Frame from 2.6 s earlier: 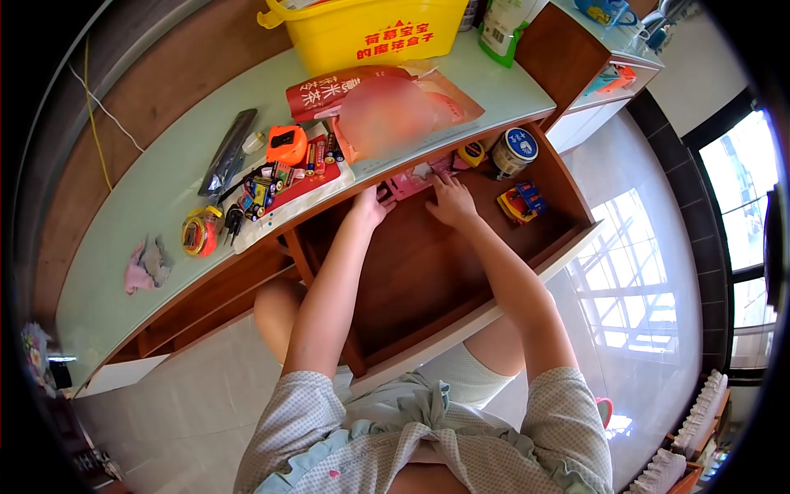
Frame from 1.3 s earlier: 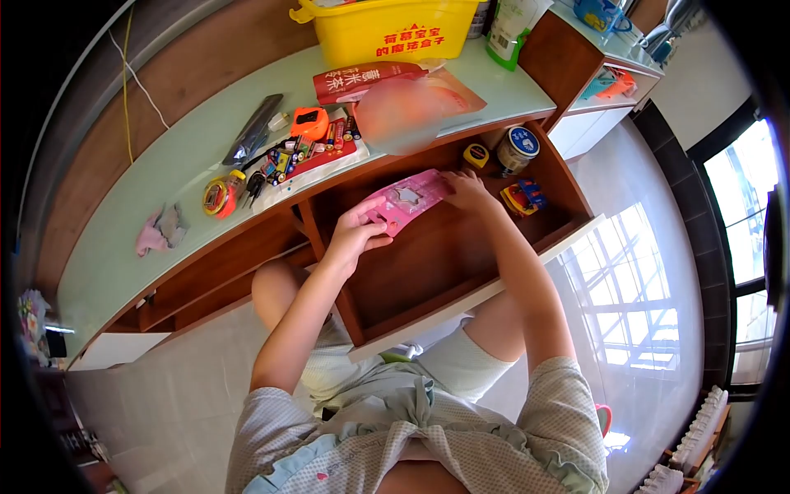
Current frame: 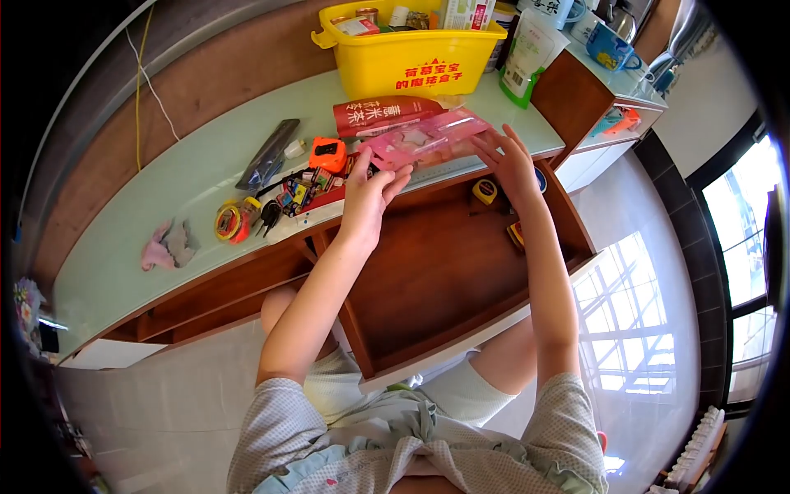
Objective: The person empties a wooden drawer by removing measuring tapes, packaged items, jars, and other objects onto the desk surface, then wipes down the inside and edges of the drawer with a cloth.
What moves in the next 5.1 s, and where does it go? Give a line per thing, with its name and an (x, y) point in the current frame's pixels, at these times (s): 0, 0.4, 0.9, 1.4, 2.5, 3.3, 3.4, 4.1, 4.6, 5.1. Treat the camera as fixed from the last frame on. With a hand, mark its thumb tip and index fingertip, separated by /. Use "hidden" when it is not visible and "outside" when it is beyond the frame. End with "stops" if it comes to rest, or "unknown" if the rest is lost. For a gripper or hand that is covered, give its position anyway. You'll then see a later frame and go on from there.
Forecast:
yellow tape measure: (485, 190) (485, 190) (485, 190) (485, 190) (476, 191) (466, 221) (460, 228) (318, 219) (205, 229) (196, 251)
left hand: (391, 172)/(369, 149) (408, 155)/(397, 133) (418, 202)/(404, 169) (474, 248)/(479, 233) (460, 198)/(462, 185) (444, 226)/(444, 223) (436, 237)/(436, 233) (296, 251)/(291, 234) (196, 267)/(191, 252) (202, 287)/(189, 272)
right hand: (500, 135)/(502, 123) (480, 130)/(479, 118) (497, 179)/(481, 169) (486, 248)/(481, 235) (477, 205)/(483, 178) (466, 235)/(467, 204) (461, 243)/(459, 210) (319, 242)/(315, 197) (211, 245)/(201, 209) (205, 262)/(191, 240)

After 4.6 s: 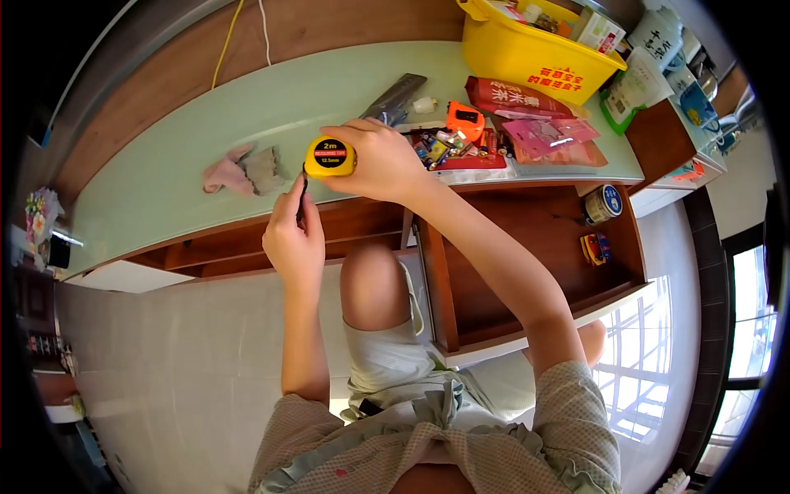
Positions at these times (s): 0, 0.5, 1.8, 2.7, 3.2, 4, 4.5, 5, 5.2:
yellow tape measure: (330, 157) (295, 181) (302, 179) stops
thin black stick tool: (569, 219) (569, 219) (569, 219) (572, 218) (565, 220) (566, 216) (516, 199) (465, 168) (465, 165)
left hand: (304, 197)/(301, 179) (294, 222)/(279, 202) (533, 268)/(544, 237) (553, 231)/(555, 219) (555, 221)/(557, 214) (556, 221)/(555, 216) (496, 209)/(495, 202) (438, 182)/(436, 176) (437, 176)/(437, 172)
right hand: (332, 176)/(329, 134) (304, 195)/(292, 167) (534, 257)/(531, 248) (587, 227)/(587, 220) (587, 229)/(586, 226) (593, 225)/(596, 215) (555, 209)/(559, 195) (503, 174)/(503, 161) (501, 171)/(502, 158)

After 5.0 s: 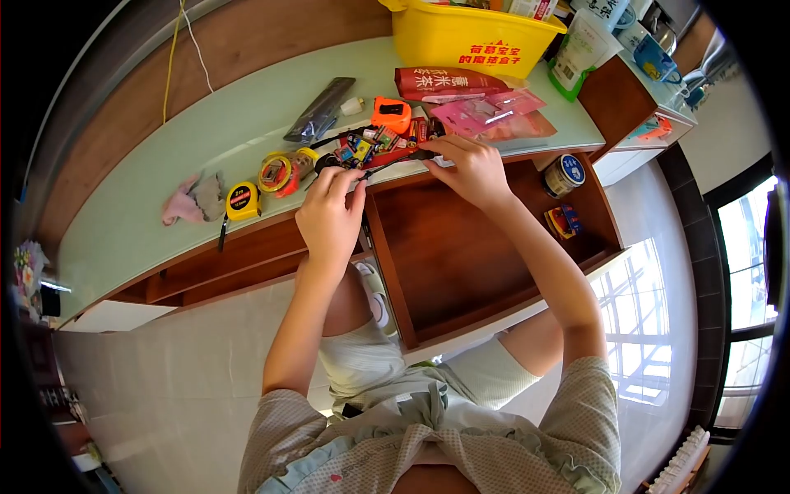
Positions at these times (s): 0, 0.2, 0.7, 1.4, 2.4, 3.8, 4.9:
blue battery pack: (568, 220) (568, 220) (568, 220) (568, 220) (568, 220) (564, 213) (566, 191)
left hand: (361, 181)/(357, 176) (360, 176)/(358, 172) (363, 176)/(368, 166) (367, 179)/(377, 165) (536, 245)/(542, 240) (571, 207)/(564, 198) (561, 201)/(557, 198)
right hand: (431, 161)/(428, 148) (430, 158)/(428, 145) (429, 160)/(421, 151) (432, 165)/(418, 155) (568, 230)/(564, 227) (578, 221)/(579, 218) (583, 209)/(574, 215)

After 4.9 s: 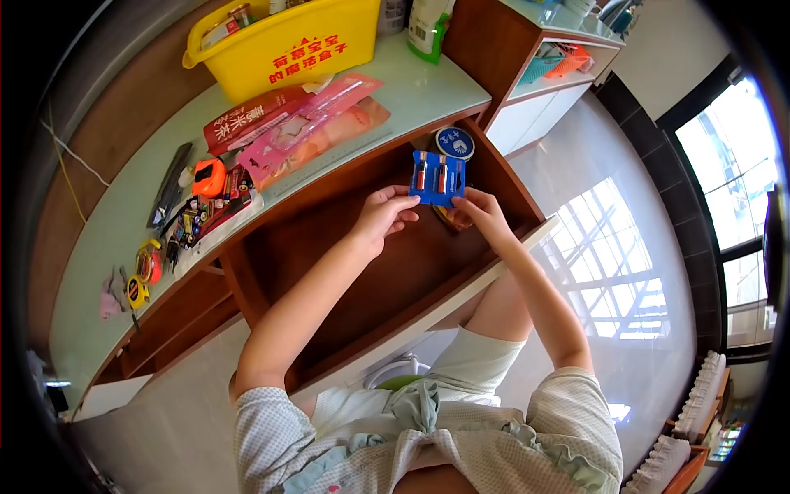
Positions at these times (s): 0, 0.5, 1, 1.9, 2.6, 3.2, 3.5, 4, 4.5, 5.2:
blue battery pack: (437, 178) (431, 129) (418, 110) (427, 112) stops
red and yellow battery pack: (454, 216) (454, 216) (454, 216) (458, 207) (455, 208) (460, 201) (449, 195) (437, 173) (423, 116) (409, 106)
left hand: (418, 198)/(416, 194) (420, 149)/(426, 150) (405, 132)/(414, 138) (434, 209)/(436, 209) (444, 214)/(440, 210) (456, 206)/(453, 210) (438, 200)/(436, 201) (419, 174)/(422, 179) (416, 138)/(425, 143) (397, 127)/(408, 133)
right hand: (456, 196)/(451, 205) (460, 133)/(453, 138) (441, 120)/(434, 132) (451, 192)/(452, 189) (465, 202)/(470, 200) (465, 192)/(468, 187) (465, 177)/(472, 166) (470, 164)/(461, 168) (461, 118)/(454, 123) (448, 115)/(444, 103)

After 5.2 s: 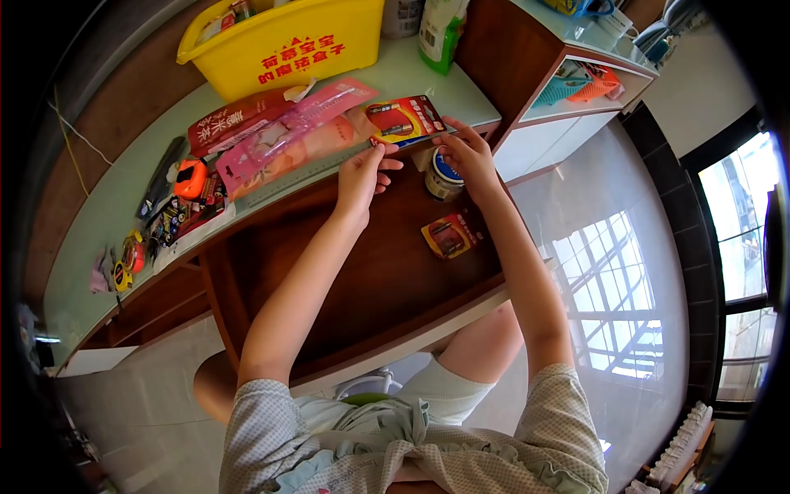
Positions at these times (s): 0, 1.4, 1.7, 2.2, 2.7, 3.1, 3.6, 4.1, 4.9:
red and yellow battery pack: (452, 233) (447, 235) (445, 229) (442, 222) (440, 213) (432, 177) (416, 122) (421, 120) (397, 113)
left hand: (382, 145)/(396, 152) (439, 241)/(438, 242) (444, 240)/(445, 239) (433, 219)/(434, 220) (431, 225)/(430, 220) (416, 185)/(420, 181) (419, 141)/(417, 137) (412, 134)/(425, 143) (388, 138)/(407, 140)
right hand: (445, 135)/(444, 119) (465, 255)/(452, 239) (464, 256)/(454, 241) (458, 231)/(458, 220) (453, 198)/(448, 202) (455, 170)/(444, 174) (448, 142)/(442, 136) (459, 105)/(448, 115) (441, 95)/(440, 94)

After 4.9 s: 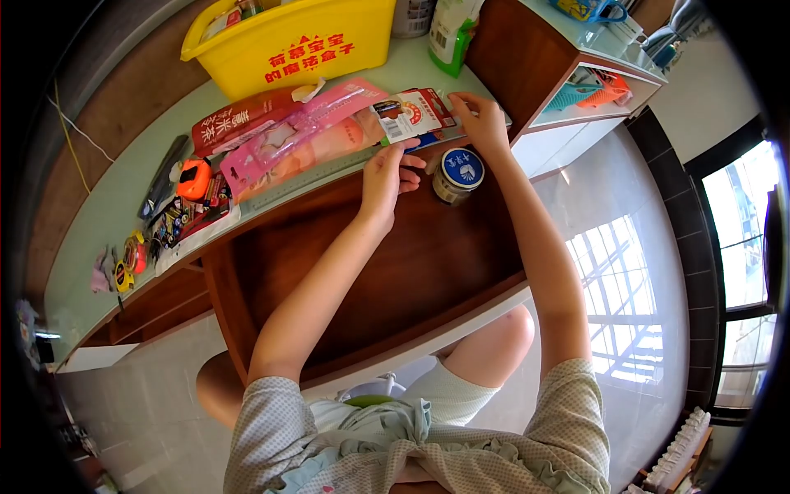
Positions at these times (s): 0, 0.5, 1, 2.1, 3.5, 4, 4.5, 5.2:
jar with blue lid: (458, 175) (458, 175) (460, 177) (454, 196) (486, 93) (475, 80) stops
left hand: (398, 142)/(417, 144) (420, 179)/(433, 176) (441, 198)/(432, 176) (447, 216)/(429, 179) (481, 147)/(470, 101) (481, 148)/(483, 111) (423, 192)/(436, 172) (431, 164)/(420, 150)
right hand: (452, 99)/(451, 97) (482, 160)/(474, 155) (465, 211)/(483, 188) (459, 222)/(468, 205) (507, 116)/(514, 103) (497, 125)/(492, 116) (464, 174)/(466, 161) (443, 166)/(456, 151)

